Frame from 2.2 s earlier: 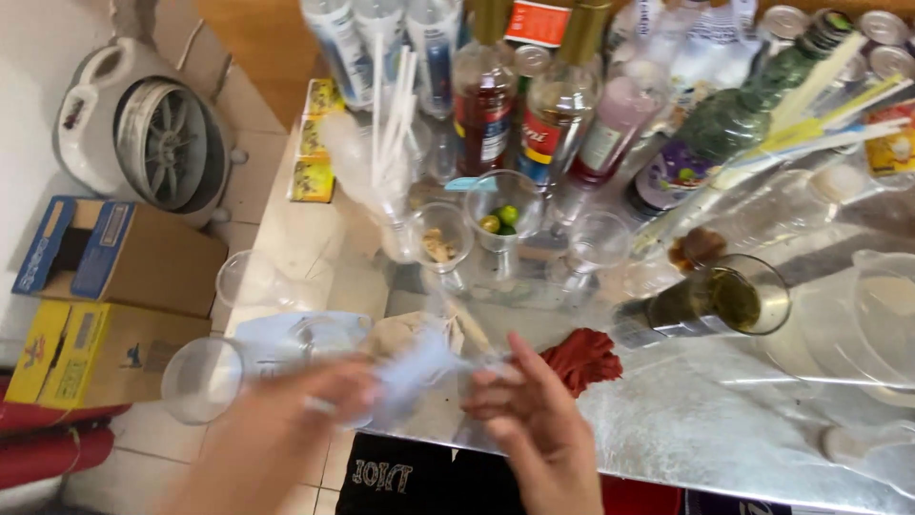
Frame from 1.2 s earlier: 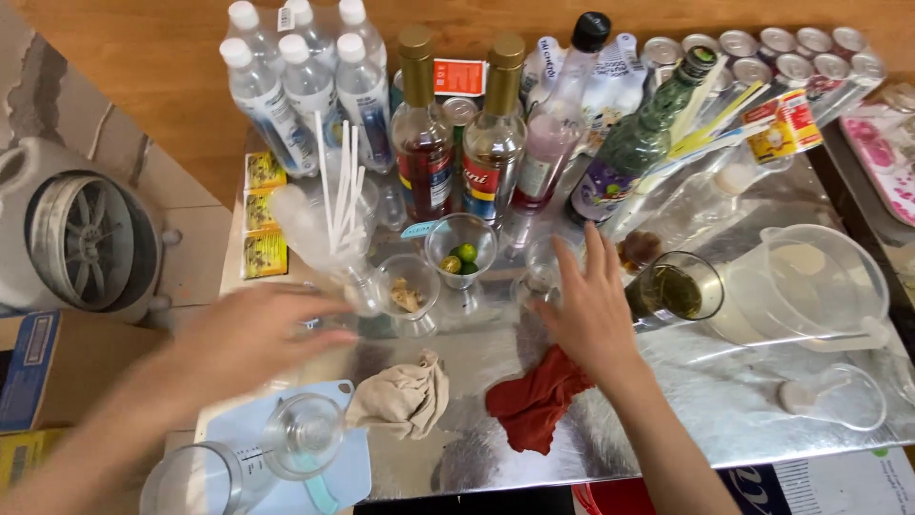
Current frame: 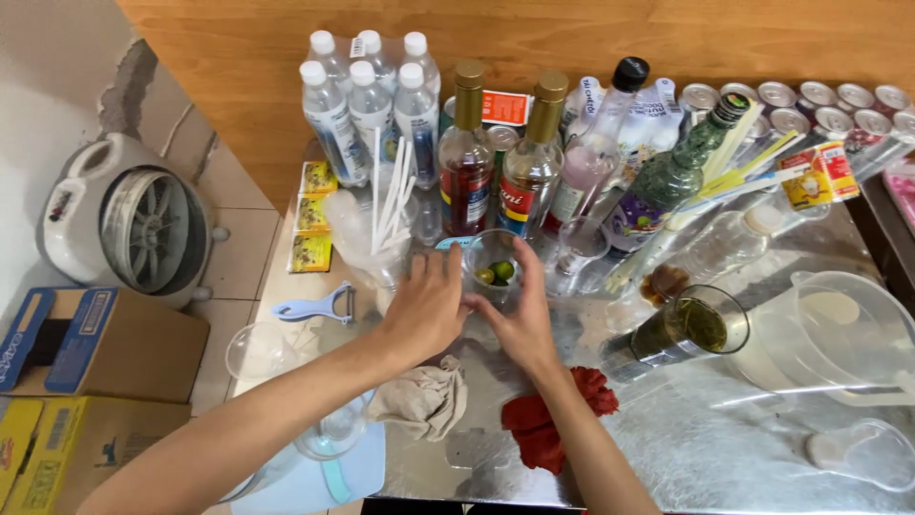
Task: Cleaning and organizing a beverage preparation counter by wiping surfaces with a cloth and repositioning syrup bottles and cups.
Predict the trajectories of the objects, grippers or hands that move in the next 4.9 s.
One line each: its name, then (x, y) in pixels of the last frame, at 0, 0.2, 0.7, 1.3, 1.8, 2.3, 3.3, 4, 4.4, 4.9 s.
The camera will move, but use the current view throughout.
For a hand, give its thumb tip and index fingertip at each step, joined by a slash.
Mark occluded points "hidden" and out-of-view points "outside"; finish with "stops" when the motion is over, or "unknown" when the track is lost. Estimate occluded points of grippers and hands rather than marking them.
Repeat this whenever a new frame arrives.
teal-handled knife: (329, 462) (329, 462) (329, 462) hidden hidden hidden (428, 484) (638, 439) (643, 423) (630, 426)
teal knife sheath: (455, 243) hidden hidden hidden hidden hidden outside (505, 390) (517, 376) (519, 378)
clear cup with limes: (495, 269) (519, 257) (527, 249) stops
clear cup with ginger pieces: (436, 283) (455, 278) stops
left hand: (466, 307)/(453, 245) (479, 298)/(477, 243) (495, 234)/(474, 242) (471, 244)/(465, 239) (466, 243)/(454, 240) (498, 235)/(510, 249) outside/(186, 510) (512, 409)/(517, 370) (524, 388)/(531, 357) (528, 386)/(537, 359)
right hand: (472, 295)/(517, 239) (500, 272)/(550, 232) (495, 309)/(532, 275) (413, 411)/(404, 403) (427, 422)/(421, 413) (435, 427)/(430, 417) outside/(456, 500) (698, 478)/(661, 448) (707, 456)/(677, 430) (693, 457)/(662, 431)

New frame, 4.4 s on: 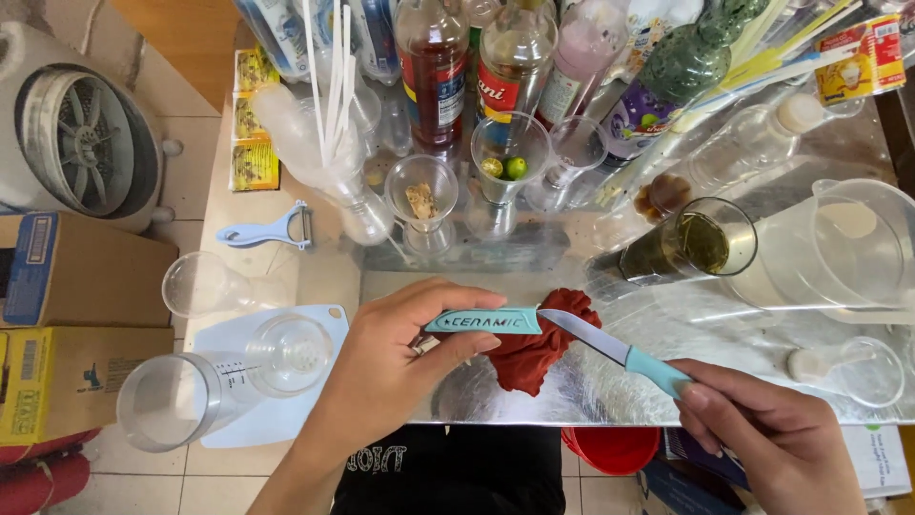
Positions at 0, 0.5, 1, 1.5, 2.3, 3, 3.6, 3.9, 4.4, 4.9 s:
teal-handled knife: (626, 355) (611, 359) (601, 366) (601, 369) (589, 387) (590, 375) (555, 356) (545, 345) (530, 362) (416, 386)
teal knife sheath: (485, 322) (487, 324) (499, 341) (509, 338) (500, 333) (509, 330) (505, 330) (494, 332) (478, 335) (381, 347)
left hand: (492, 338)/(501, 301) (496, 337)/(509, 303) (498, 357)/(521, 322) (502, 344)/(506, 324) (499, 328)/(490, 338) (504, 329)/(499, 335) (481, 305)/(489, 331) (500, 318)/(512, 323) (445, 332)/(445, 305) (351, 390)/(318, 333)
right hand: (692, 393)/(662, 365) (678, 395)/(647, 367) (667, 388)/(630, 366) (647, 386)/(619, 368) (629, 417)/(612, 374) (631, 390)/(605, 362) (585, 380)/(565, 335) (565, 345)/(542, 331) (562, 358)/(536, 345) (476, 367)/(451, 358)

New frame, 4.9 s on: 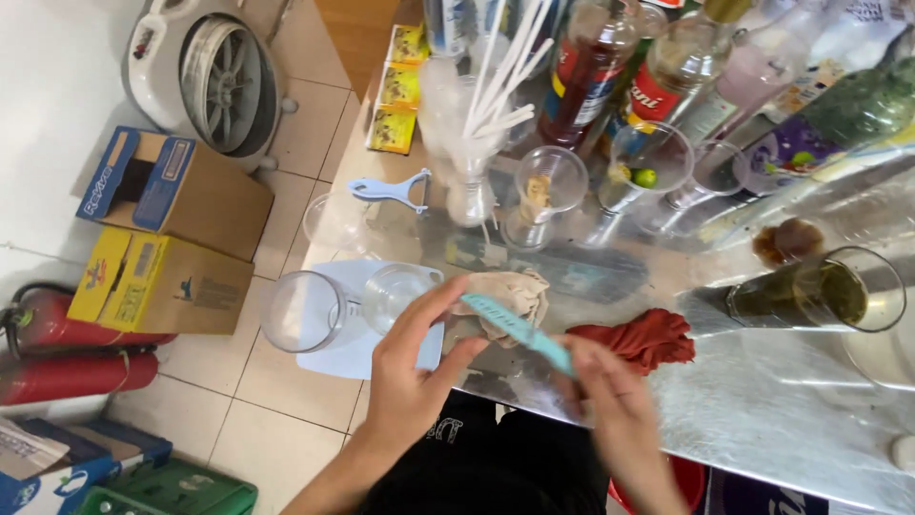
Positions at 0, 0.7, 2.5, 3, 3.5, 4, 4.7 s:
teal-handled knife: (550, 351) (447, 342) (487, 353) stops
teal knife sheath: (495, 315) (447, 288) stops
left hand: (479, 341)/(461, 282) (443, 369)/(441, 348) unknown
right hand: (578, 357)/(550, 344) (464, 371)/(486, 329) unknown

